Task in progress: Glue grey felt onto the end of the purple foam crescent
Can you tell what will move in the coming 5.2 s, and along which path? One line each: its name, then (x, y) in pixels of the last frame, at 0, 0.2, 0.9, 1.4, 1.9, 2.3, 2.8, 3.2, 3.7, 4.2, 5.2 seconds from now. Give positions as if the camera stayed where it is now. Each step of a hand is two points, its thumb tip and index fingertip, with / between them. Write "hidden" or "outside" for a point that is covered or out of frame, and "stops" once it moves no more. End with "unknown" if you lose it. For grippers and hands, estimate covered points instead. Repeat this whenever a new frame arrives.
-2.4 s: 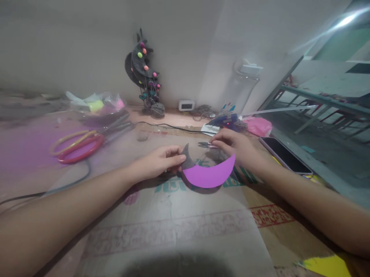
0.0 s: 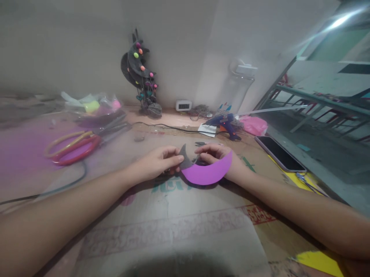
purple foam crescent with grey tip: (205, 174) (200, 160) (201, 160) (203, 157) (200, 161) (190, 181) (189, 187) (190, 186) (190, 187) (188, 196) (185, 193)
grey yarn strand: hidden hidden hidden hidden hidden (189, 166) (190, 177) (192, 176) (192, 179) (189, 185) (189, 185)
left hand: (186, 158)/(180, 164) (182, 149)/(176, 157) (185, 154)/(184, 157) (186, 155)/(182, 166) (187, 155)/(186, 161) (184, 150)/(179, 160) (185, 152)/(177, 168) (186, 155)/(183, 162) (186, 158)/(181, 166) (189, 165)/(187, 168) (189, 165)/(184, 171)
right hand: (199, 156)/(196, 154) (216, 142)/(207, 145) (204, 153)/(210, 155) (198, 160)/(206, 168) (203, 164)/(205, 165) (203, 171)/(194, 173) (195, 162)/(195, 167) (196, 161)/(196, 166) (196, 163)/(196, 169) (192, 169)/(192, 173) (194, 167)/(195, 174)

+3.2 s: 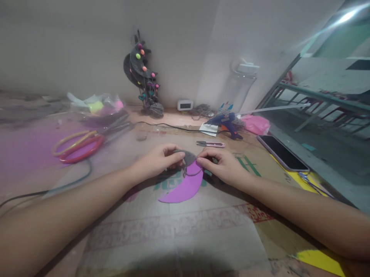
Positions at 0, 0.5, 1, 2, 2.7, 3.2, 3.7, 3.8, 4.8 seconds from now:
purple foam crescent with grey tip: (191, 184) (191, 185) (189, 194) (186, 190) (182, 190) (179, 191) (179, 190) (179, 190) (182, 193)
small pink thread snips: (210, 144) (210, 144) (210, 144) (210, 144) (209, 142) (207, 164) (206, 163) (205, 163) (202, 165)
grey yarn strand: (193, 175) (193, 178) (190, 183) (190, 183) (194, 184) (188, 186) stops
left hand: (187, 154)/(184, 161) (188, 157)/(182, 165) (190, 164)/(189, 166) (190, 163)/(185, 169) (191, 161)/(181, 171) (189, 162)/(180, 170) (191, 163)/(183, 170) (191, 162)/(183, 170) (191, 164)/(188, 170)
right hand: (197, 160)/(197, 165) (197, 162)/(197, 167) (193, 168)/(193, 172) (195, 166)/(196, 172) (213, 144)/(208, 143) (209, 159)/(199, 142) (205, 164)/(201, 158) (205, 164)/(200, 158) (202, 167)/(198, 163)

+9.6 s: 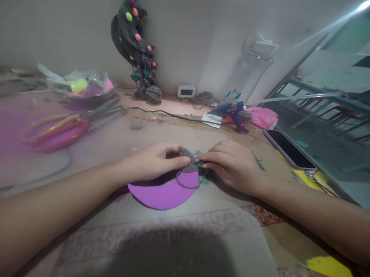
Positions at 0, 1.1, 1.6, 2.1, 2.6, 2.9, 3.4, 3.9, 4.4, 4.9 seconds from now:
purple foam crescent with grey tip: (177, 192) (176, 192) (179, 182) (180, 174) (186, 176) (185, 172) stops
small pink thread snips: (201, 162) (199, 163) (207, 136) stops
blue hot glue gun: (229, 112) (229, 112) (229, 112) (232, 113) (238, 116) (244, 120) (229, 154) (226, 154) stops
grey yarn strand: (190, 187) (189, 187) (190, 174) (189, 164) (195, 164) (192, 160) hidden hidden hidden hidden
left hand: (193, 161)/(187, 168) (192, 160)/(184, 168) (190, 146)/(178, 158) (187, 141)/(179, 148) (187, 139)/(179, 154) (184, 137)/(178, 151) (182, 136)/(177, 152) stops
right hand: (206, 163)/(199, 160) (204, 163)/(197, 161) (212, 136)/(203, 126) (235, 121)/(240, 118) unknown

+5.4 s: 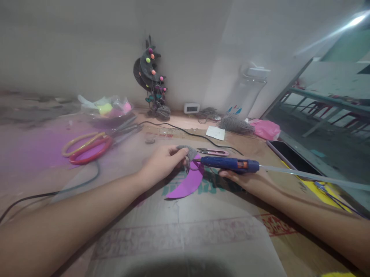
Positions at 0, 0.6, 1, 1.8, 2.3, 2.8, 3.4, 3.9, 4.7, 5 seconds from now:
purple foam crescent with grey tip: (193, 180) (193, 180) (192, 180) (193, 178) (192, 179) (196, 171) (195, 175) (195, 180) (194, 189) (194, 192)
blue hot glue gun: (230, 164) (231, 161) (231, 159) (234, 123) (231, 126) (235, 127) stops
grey yarn strand: hidden hidden hidden (202, 184) (200, 184) (198, 176) (200, 171) (203, 163) (205, 164) (207, 163)
left hand: (188, 150)/(185, 164) (189, 149)/(185, 163) (189, 149)/(185, 163) (189, 149)/(183, 162) (188, 149)/(183, 162) (187, 145)/(183, 159) (189, 148)/(184, 162) (190, 151)/(186, 164) (194, 158)/(186, 170) (196, 160)/(188, 172)
right hand: (217, 171)/(219, 169) (218, 167)/(217, 160) (220, 165)/(220, 162) (232, 128)/(234, 131) (234, 136)/(238, 134) (203, 176)/(211, 167) (217, 166)/(213, 168) (213, 158)/(212, 162) stops

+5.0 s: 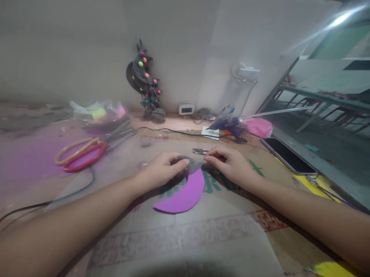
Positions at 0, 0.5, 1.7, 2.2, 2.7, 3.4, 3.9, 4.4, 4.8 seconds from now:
purple foam crescent with grey tip: (191, 192) (193, 192) (199, 193) (200, 194) (201, 198) (199, 185) (202, 187) stops
left hand: (191, 161)/(184, 173) (191, 159)/(182, 172) (193, 161)/(189, 165) (193, 163)/(190, 167) (195, 167)/(193, 173) (190, 154)/(187, 162) (194, 163)/(190, 166) (192, 159)/(189, 166) (192, 162)/(190, 162)
right hand: (206, 157)/(206, 160) (208, 154)/(207, 154) (204, 167)/(200, 149) (204, 165)/(203, 164) (203, 165)/(205, 169) (213, 152)/(211, 155) (205, 164)/(207, 171) (201, 171)/(206, 179) (203, 169)/(210, 179)

